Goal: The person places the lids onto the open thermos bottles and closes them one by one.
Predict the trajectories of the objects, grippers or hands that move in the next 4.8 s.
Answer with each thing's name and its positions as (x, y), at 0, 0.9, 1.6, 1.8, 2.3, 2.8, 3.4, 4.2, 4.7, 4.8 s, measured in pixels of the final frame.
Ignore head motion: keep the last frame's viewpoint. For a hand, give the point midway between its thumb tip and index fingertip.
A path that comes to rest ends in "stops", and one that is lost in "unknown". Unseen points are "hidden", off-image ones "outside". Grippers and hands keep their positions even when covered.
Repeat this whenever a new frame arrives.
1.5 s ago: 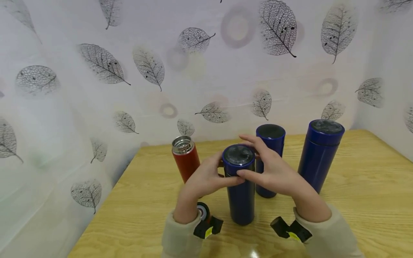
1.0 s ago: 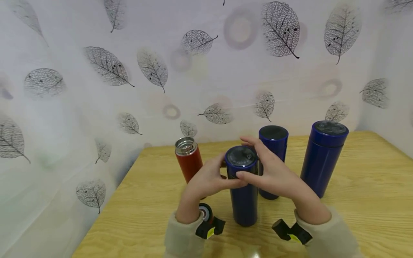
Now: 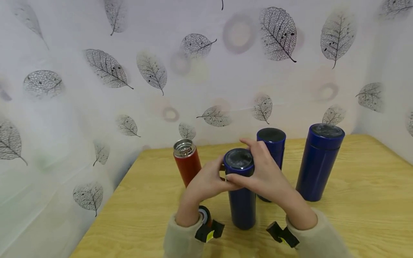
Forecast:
right hand: (234, 158) (240, 156) (237, 158) (238, 159) (233, 161) (230, 163) (230, 162) (231, 161) (228, 164) (228, 163)

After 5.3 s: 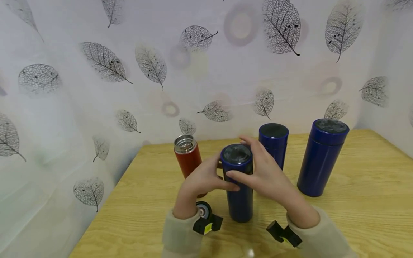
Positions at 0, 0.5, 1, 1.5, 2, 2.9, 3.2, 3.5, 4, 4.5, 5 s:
slim blue thermos bottle: (239, 196) (233, 181) (231, 176) (230, 171) (219, 171) stops
blue thermos lid: (236, 158) (230, 146) (227, 141) (225, 137) stops
red thermos lid with steel top: (203, 210) (203, 210) (203, 210) (203, 210) (203, 210) (203, 210) (203, 210) (203, 210) (199, 213) (201, 218) (208, 200)
left hand: (238, 170) (230, 158) unknown
right hand: (235, 154) (242, 147) (240, 150) (238, 151) (234, 155) (203, 157) (191, 178) (189, 198) (192, 216) (199, 223) (203, 205)

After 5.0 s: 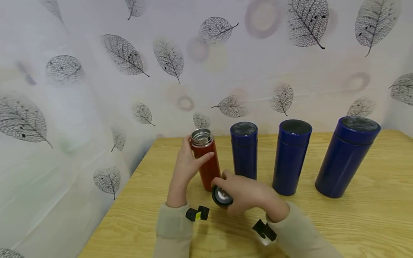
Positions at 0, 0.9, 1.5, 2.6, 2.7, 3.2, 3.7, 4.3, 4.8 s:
red thermos bottle: (207, 162) (222, 181) (241, 190) (252, 198) stops
red thermos lid with steel top: (223, 196) (249, 157) (258, 156) (248, 161) (247, 161) (247, 161) stops
left hand: (202, 143) (220, 164) (239, 172) (253, 173) (253, 171) (250, 167) stops
right hand: (219, 200) (247, 156) (252, 153) (243, 158) (242, 159) (241, 159) (238, 161) (236, 159) (234, 158)

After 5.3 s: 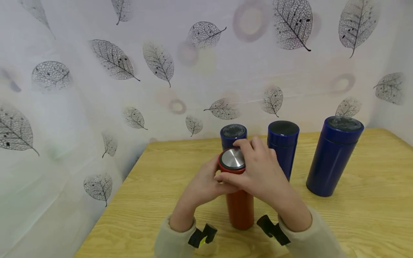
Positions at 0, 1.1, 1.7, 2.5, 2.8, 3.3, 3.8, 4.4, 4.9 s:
right hand: (226, 160) (228, 158) (228, 159) (225, 162) (227, 164) (226, 163) (228, 163) (230, 171) (228, 160)

